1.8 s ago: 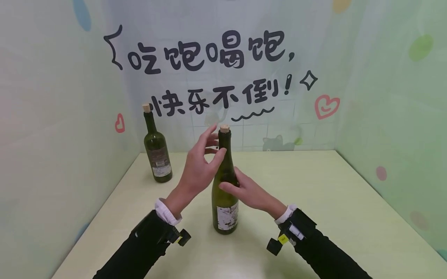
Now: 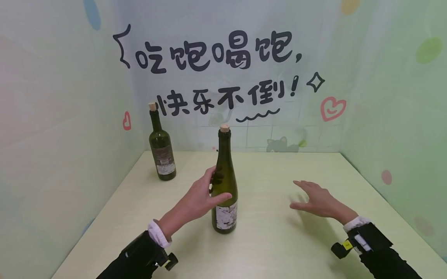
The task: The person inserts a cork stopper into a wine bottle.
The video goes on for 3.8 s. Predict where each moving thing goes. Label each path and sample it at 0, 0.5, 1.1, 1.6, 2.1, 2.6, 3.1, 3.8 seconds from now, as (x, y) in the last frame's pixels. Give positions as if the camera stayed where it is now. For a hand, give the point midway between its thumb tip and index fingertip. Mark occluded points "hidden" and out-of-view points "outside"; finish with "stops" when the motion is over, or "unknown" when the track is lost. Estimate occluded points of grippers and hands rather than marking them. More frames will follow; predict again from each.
green wine bottle with white floral label: (224, 188) (216, 191) (202, 189) (184, 186) (165, 183) (148, 178) (134, 175) hidden
tan cork stopper: (225, 128) (214, 129) (196, 128) (174, 126) (151, 123) (133, 119) (114, 119) hidden
left hand: (223, 178) (214, 180) (200, 178) (182, 177) (163, 173) (146, 168) (131, 166) unknown
right hand: (287, 191) (310, 190) (324, 192) (327, 193) (331, 192) (333, 191) (335, 191) unknown

